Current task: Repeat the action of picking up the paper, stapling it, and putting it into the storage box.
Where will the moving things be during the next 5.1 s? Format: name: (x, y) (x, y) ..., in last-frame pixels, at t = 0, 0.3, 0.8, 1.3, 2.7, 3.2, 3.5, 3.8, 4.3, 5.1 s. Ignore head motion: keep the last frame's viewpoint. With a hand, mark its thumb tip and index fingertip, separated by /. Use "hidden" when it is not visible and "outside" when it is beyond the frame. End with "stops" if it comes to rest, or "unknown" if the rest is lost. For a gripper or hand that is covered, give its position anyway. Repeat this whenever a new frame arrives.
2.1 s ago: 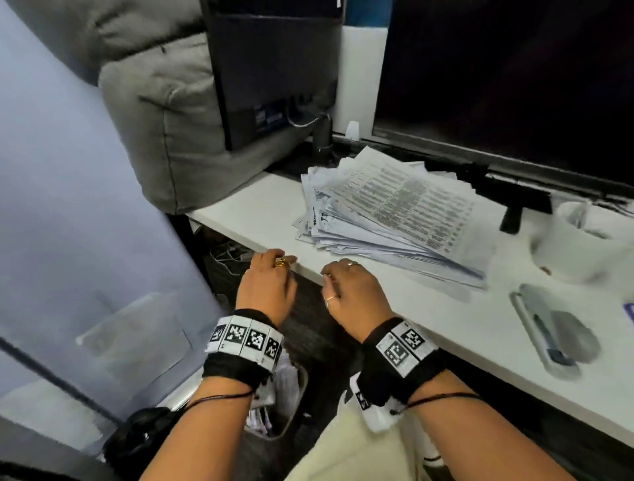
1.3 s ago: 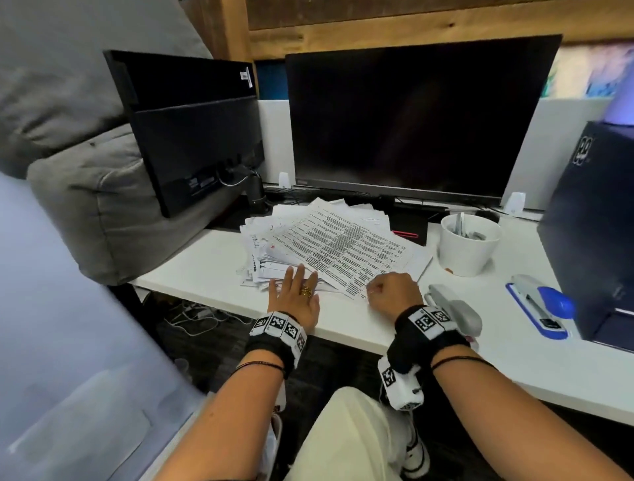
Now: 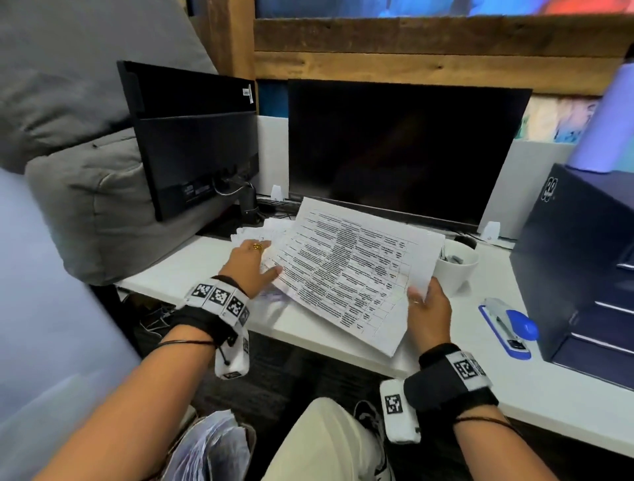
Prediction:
grey stapler: (426, 329) (426, 329) (426, 329) (420, 322) (354, 252) (354, 256) (367, 263) (367, 264) (363, 267) (416, 317)
printed paper sheets: (347, 270) (327, 314) (313, 352) (324, 361) (334, 397) (336, 388) (326, 374) (325, 370) (328, 383) (343, 382)
left hand: (280, 265)/(268, 241) (267, 267)/(235, 235) (238, 284)/(241, 284) (272, 276)/(264, 281) (322, 298)/(312, 306) (326, 304)/(315, 319) (320, 300)/(306, 319) (320, 300)/(306, 320) (323, 304)/(312, 317) (318, 304)/(313, 300)
right hand: (413, 290)/(413, 277) (402, 323)/(403, 303) (425, 314)/(430, 329) (411, 327)/(439, 321) (353, 225)/(349, 228) (346, 232)/(342, 242) (367, 238)/(357, 242) (368, 240)/(357, 245) (362, 242)/(353, 245) (411, 304)/(432, 308)

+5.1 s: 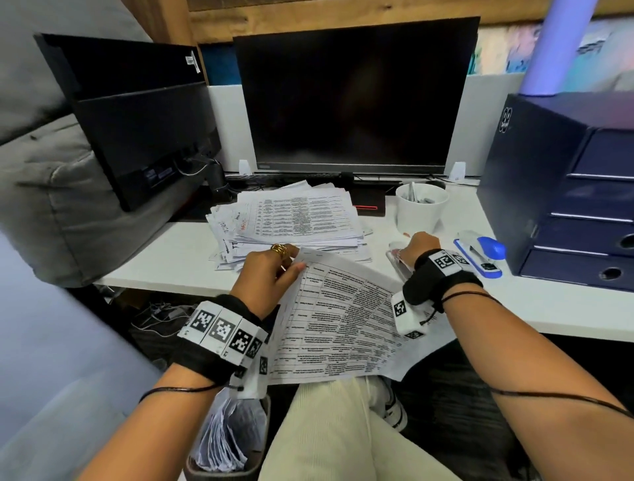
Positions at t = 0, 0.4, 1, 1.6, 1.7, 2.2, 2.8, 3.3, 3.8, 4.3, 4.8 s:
grey stapler: (398, 260) (410, 265) stops
printed paper sheets: (339, 322) (322, 326) (311, 312) (192, 359) (207, 376) (231, 372) (228, 388) (226, 410) hidden hidden hidden
printed paper sheets: (299, 215) (299, 215) (299, 215) (299, 215) (299, 215) (299, 215) (299, 215) (299, 215) (299, 215) (299, 215) (318, 238)
left hand: (305, 259)/(299, 257) (302, 272)/(303, 266) (280, 254)/(282, 252) (179, 314)/(169, 312) (187, 331)/(176, 334) (198, 354)/(202, 353) (200, 366)/(203, 360) (233, 429)/(208, 418) (189, 312)/(184, 292) (284, 266)/(267, 244) (275, 252)/(264, 253)
right hand: (392, 248)/(411, 248) (325, 266)/(318, 259) (331, 268)/(312, 260) (228, 331)/(218, 324) (228, 344)/(225, 344) (252, 348)/(246, 346) (242, 364)/(239, 342) (254, 414)/(225, 391) (219, 320)/(217, 312) (317, 258)/(316, 236) (337, 291)/(337, 281)

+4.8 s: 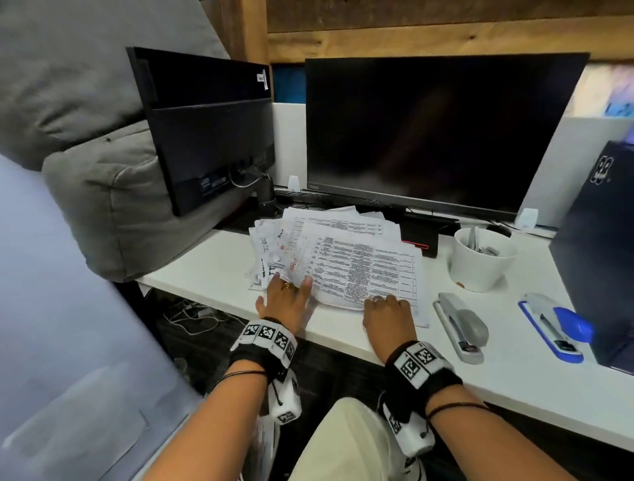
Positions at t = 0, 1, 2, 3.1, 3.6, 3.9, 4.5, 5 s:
grey stapler: (462, 326) (462, 326) (429, 263) (402, 300) (412, 308) (409, 301) (440, 317) (454, 326)
printed paper sheets: (359, 270) (331, 348) (344, 368) (352, 377) (356, 388) (344, 395) (354, 382) (369, 354)
left hand: (313, 282)/(300, 279) (309, 305)/(304, 241) (348, 317)/(335, 310) (373, 332)/(349, 329) (383, 347)/(358, 343) (376, 343)/(359, 337) (358, 328)/(350, 324) (358, 332)/(355, 327)
right hand: (372, 336)/(375, 326) (368, 299)/(363, 291) (412, 267)/(439, 252) (390, 276)/(385, 284) (409, 281)/(397, 295) (400, 269)/(396, 276) (432, 289)/(443, 290) (391, 335)/(388, 336)

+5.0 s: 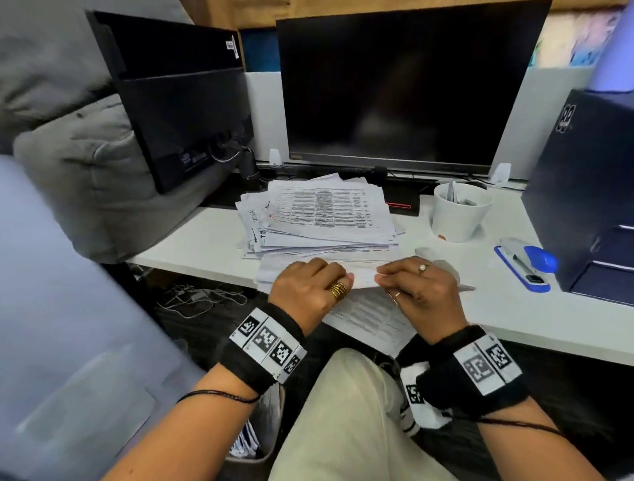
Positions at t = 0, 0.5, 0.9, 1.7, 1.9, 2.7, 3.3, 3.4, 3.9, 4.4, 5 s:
printed paper sheets: (362, 307) (280, 298) (212, 349) (240, 383) (245, 384) (237, 390) hidden hidden hidden hidden hidden
printed paper sheets: (325, 208) (325, 208) (325, 208) (325, 208) (325, 208) (325, 208) (325, 208) (325, 208) (325, 208) (339, 233) (319, 249)
left hand: (351, 278)/(348, 272) (266, 266)/(251, 197) (187, 328)/(159, 339) (218, 366)/(213, 362) (230, 382)/(221, 381) (240, 405)/(228, 391) (210, 333)/(203, 312) (215, 309)/(212, 287) (312, 262)/(296, 242) (287, 239)/(271, 233) (242, 269)/(239, 246)
right hand: (381, 278)/(378, 280) (314, 267)/(315, 266) (263, 326)/(248, 322) (261, 378)/(255, 335) (256, 376)/(228, 345) (262, 379)/(238, 362) (225, 326)/(226, 328) (235, 311)/(234, 313) (355, 253)/(353, 238) (349, 279)/(350, 262) (367, 233)/(382, 194)

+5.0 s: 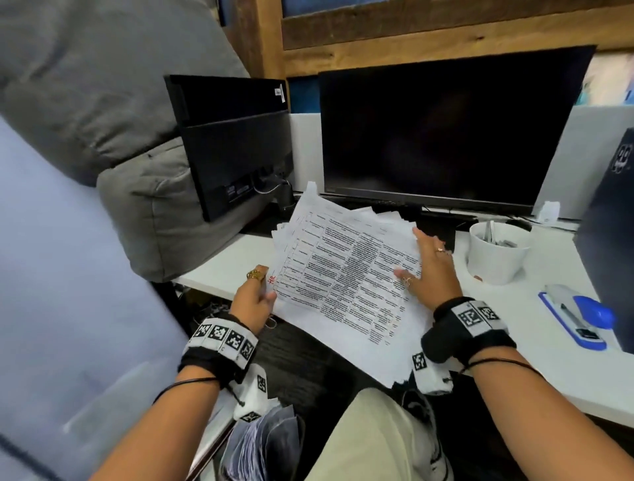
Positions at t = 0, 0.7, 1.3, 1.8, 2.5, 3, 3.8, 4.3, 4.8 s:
grey stapler: hidden hidden (459, 309) (414, 247) (390, 283) (393, 281) (414, 274) (464, 307) (475, 314)
printed paper sheets: (347, 283) (340, 345) (352, 351) (354, 359) (351, 370) (353, 371) (355, 369) (372, 369) (345, 345)
left hand: (272, 297)/(271, 274) (316, 301)/(305, 298) (339, 306)/(338, 293) (352, 310)/(341, 302) (363, 320)/(345, 314) (363, 325)/(348, 314) (366, 325)/(358, 312) (372, 325)/(365, 315) (337, 307)/(333, 304)
right hand: (395, 270)/(413, 232) (388, 283)/(386, 287) (451, 286)/(462, 306) (388, 263)/(398, 239) (376, 266)/(371, 268) (379, 260)/(374, 264) (391, 262)/(404, 259) (460, 293)/(477, 301) (364, 310)/(355, 308)

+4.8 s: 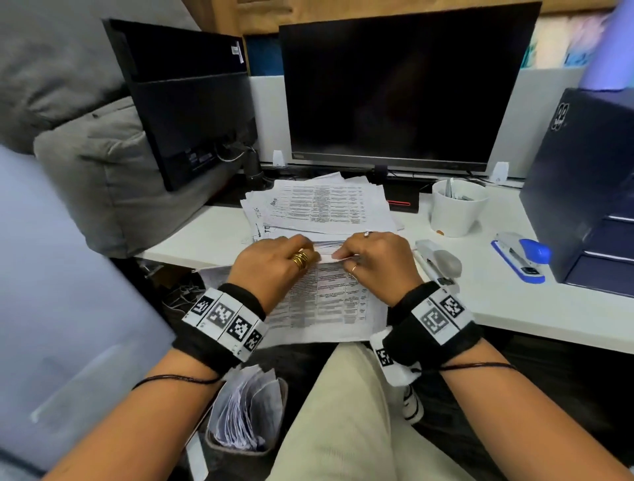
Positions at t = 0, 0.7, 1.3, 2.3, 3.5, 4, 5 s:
printed paper sheets: (322, 300) (270, 296) (235, 360) (246, 389) hidden hidden hidden
printed paper sheets: (325, 205) (325, 205) (325, 205) (325, 205) (325, 205) (337, 225) (324, 268)
left hand: (314, 259)/(310, 257) (234, 280)/(187, 221) (208, 332)/(198, 338) (245, 415)/(231, 403) (300, 252)/(288, 234) (286, 231)/(269, 230) (262, 258)/(246, 207)
right hand: (340, 261)/(331, 259) (319, 271)/(301, 265) (270, 334)/(261, 332) (272, 392)/(256, 369) (340, 249)/(345, 233) (348, 269)/(351, 273) (364, 237)/(367, 237)

